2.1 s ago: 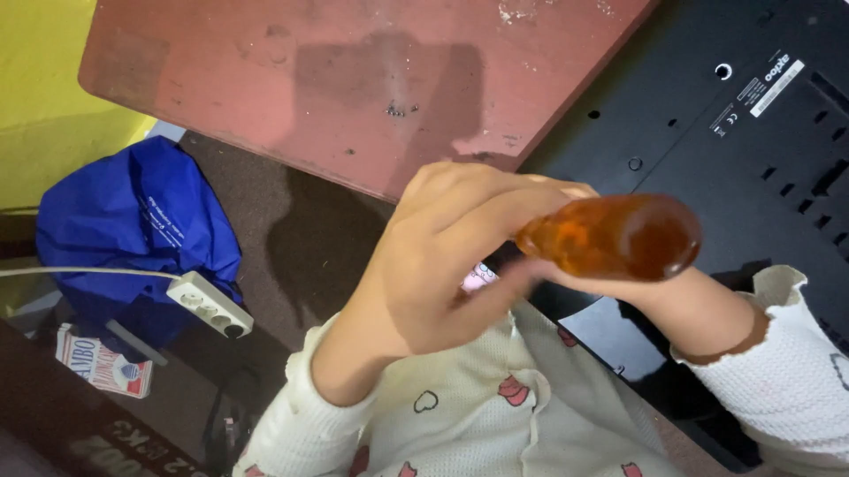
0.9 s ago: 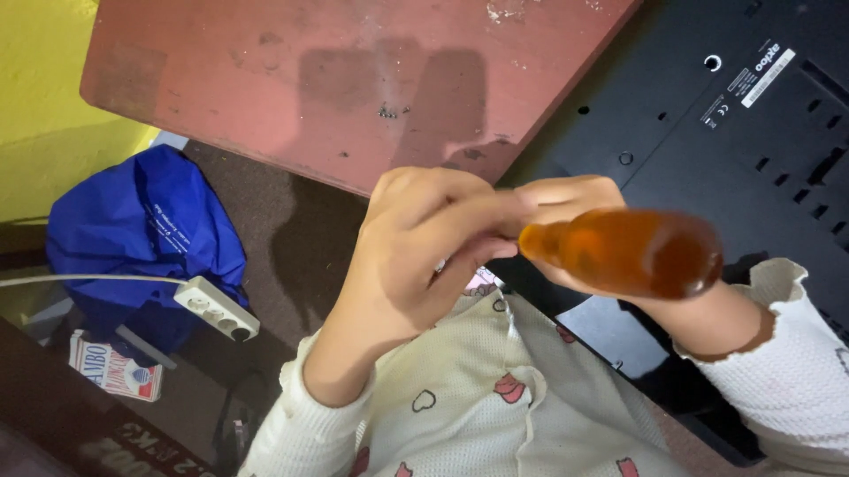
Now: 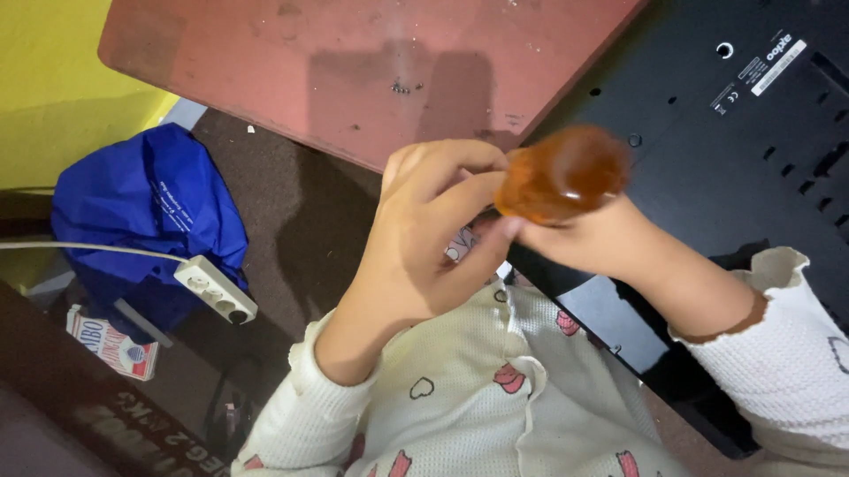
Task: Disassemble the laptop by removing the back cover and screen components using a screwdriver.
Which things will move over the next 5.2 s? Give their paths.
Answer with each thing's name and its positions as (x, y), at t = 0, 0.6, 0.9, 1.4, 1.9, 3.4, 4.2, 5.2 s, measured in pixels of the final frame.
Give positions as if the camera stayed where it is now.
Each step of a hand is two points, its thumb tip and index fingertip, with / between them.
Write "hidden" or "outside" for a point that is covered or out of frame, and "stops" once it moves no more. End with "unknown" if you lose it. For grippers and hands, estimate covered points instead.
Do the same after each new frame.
orange-handled screwdriver: (537, 186) (572, 183) (565, 193) (562, 194) (576, 172) (687, 57) (644, 88) (664, 75)
left hand: (512, 213)/(523, 189) (525, 231)/(520, 199) (514, 214)/(509, 213) (505, 208)/(523, 205) (513, 224)/(522, 191) (378, 76)/(393, 52) (369, 85)/(402, 56) (391, 79)/(408, 66)
right hand: (509, 223)/(507, 207) (504, 220)/(493, 218) (507, 215)/(507, 216) (515, 207)/(529, 221) (511, 202)/(507, 211) (549, 114)/(535, 124) (548, 126)/(537, 133) (542, 122)/(530, 127)

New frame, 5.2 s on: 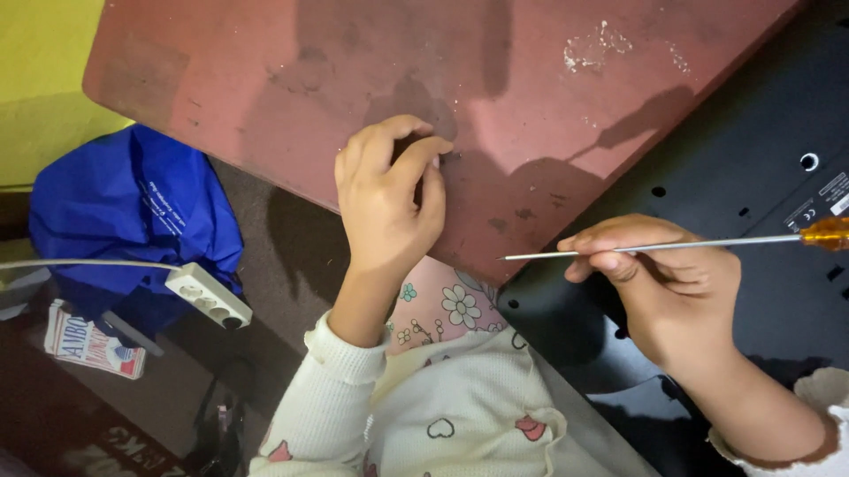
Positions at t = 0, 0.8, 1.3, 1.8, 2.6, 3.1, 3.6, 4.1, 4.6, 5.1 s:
orange-handled screwdriver: (756, 240) outside outside outside outside outside outside outside (778, 337) (631, 347)
black Axioo laptop: (769, 272) (769, 272) (769, 272) (769, 272) (777, 295) (762, 292) (774, 284) (773, 292) (761, 303) (843, 360)
left hand: (425, 162)/(445, 151) (423, 158)/(433, 133) (408, 152)/(416, 134) (628, 319)/(627, 225) (569, 409)/(494, 316) (537, 391)/(507, 349) (537, 396)/(510, 349) (540, 406)/(515, 354) (546, 411)/(523, 375) outside/(702, 309)
right hand: (600, 250)/(584, 249) (818, 248)/(793, 251) outside outside (821, 266)/(803, 260) (823, 317)/(809, 311) (674, 409)/(645, 390) (637, 369)/(583, 375) (652, 335)/(604, 354) (606, 336)/(607, 332)

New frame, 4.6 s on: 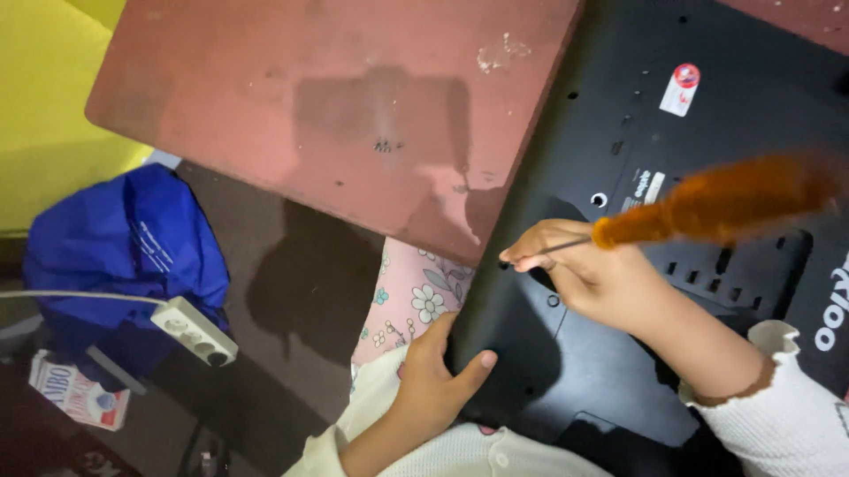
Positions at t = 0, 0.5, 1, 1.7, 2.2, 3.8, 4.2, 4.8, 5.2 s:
orange-handled screwdriver: (643, 225) (550, 273) (607, 259) (543, 259) (552, 293) (619, 274) (605, 256) (605, 246) (600, 285)
black Axioo laptop: (677, 245) (674, 207) stops
left hand: (491, 350)/(474, 329) (522, 256)/(502, 133) (587, 248)/(646, 203) (547, 271)/(563, 260) (551, 264)/(537, 267) (528, 265)/(542, 275) (544, 278)/(555, 251) (545, 274)/(548, 262) (557, 291)/(515, 268)
right hand: (556, 249)/(516, 268) (528, 266)/(528, 262) (568, 205)/(556, 206) (523, 285)/(504, 259) (514, 282)/(544, 284) (515, 262)/(508, 277) (536, 267)/(523, 263) (529, 272)/(518, 259) (536, 287)/(520, 274)

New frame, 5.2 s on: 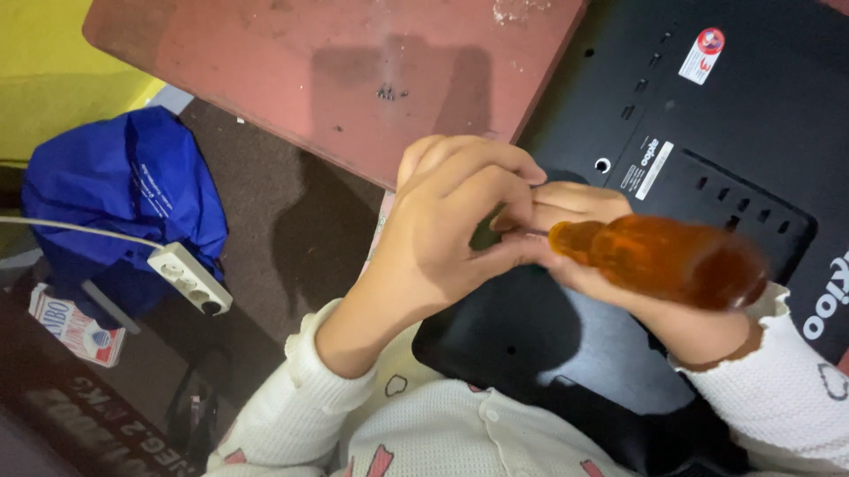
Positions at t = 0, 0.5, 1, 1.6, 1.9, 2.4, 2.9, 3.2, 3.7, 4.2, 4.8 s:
orange-handled screwdriver: (597, 246) (719, 117) (722, 97) (671, 156) (657, 162) (656, 166) (657, 155) (659, 142) stops
left hand: (553, 248)/(513, 219) (477, 217)/(477, 199) (497, 195)/(500, 192) (340, 79)/(354, 69) (344, 76)/(356, 66) (349, 83)/(366, 64) (358, 86)/(364, 70) (359, 84)/(359, 70) (367, 83)/(361, 86) (346, 85)/(345, 83) (351, 81)/(361, 77)
right hand: (532, 246)/(518, 237) (551, 185)/(538, 191) (563, 169)/(551, 171) (547, 168)/(526, 181) (539, 171)/(518, 182) (541, 174)/(516, 183) (545, 161)/(522, 174) (546, 153)/(525, 171) (537, 166)/(523, 172) (537, 172)/(524, 180) (535, 175)/(521, 181)

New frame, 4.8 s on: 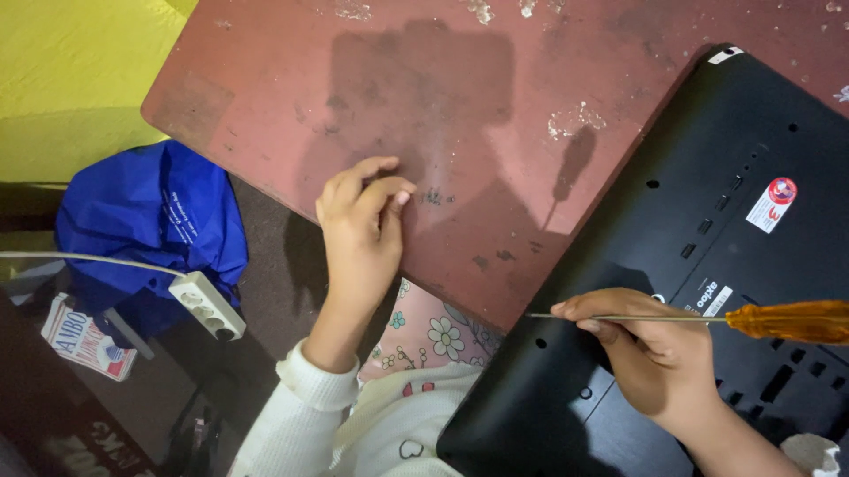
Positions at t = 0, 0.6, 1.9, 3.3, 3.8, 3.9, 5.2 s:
orange-handled screwdriver: (723, 319) (719, 325) (713, 316) (618, 435) (630, 421) (627, 417) (620, 370)
left hand: (400, 189)/(411, 187) (408, 186)/(424, 187) (408, 194)/(412, 187) (403, 190)/(409, 187) (397, 206)/(413, 182) (404, 203)/(416, 180) (401, 184)/(406, 186)
right hand: (583, 314)/(569, 320) (580, 316)/(566, 319) (581, 313)/(564, 316) (603, 400)/(577, 389) (604, 382)/(583, 378) (606, 386)/(581, 379) (586, 357)/(565, 355)

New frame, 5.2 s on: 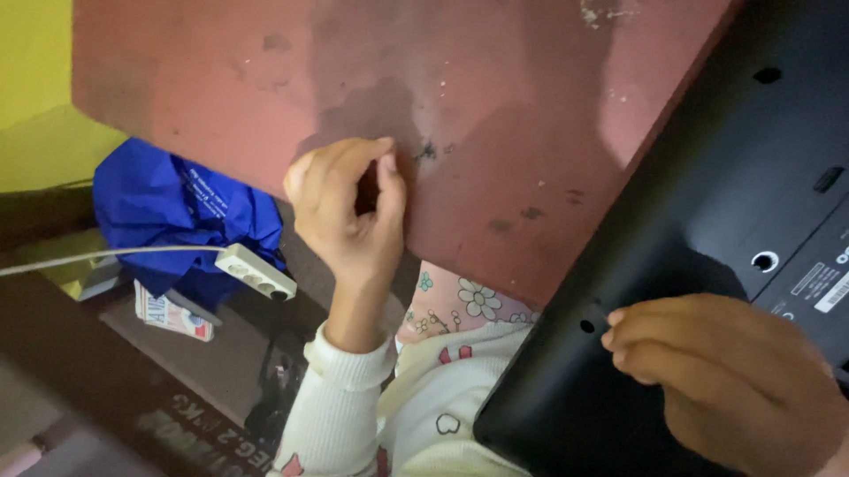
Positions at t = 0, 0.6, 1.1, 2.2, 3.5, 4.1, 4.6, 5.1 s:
orange-handled screwdriver: (703, 391) (709, 367) (726, 380) (776, 429) outside outside outside outside
left hand: (379, 151)/(386, 153) (381, 160)/(379, 154) (389, 156)/(397, 151) (371, 183)/(387, 138) (381, 173)/(388, 135) (352, 171)/(309, 143) unknown
right hand: (650, 371)/(620, 363) (671, 329)/(641, 355) (725, 348)/(639, 342) (684, 374)/(626, 358) (663, 427)/(637, 407) outside outside outside

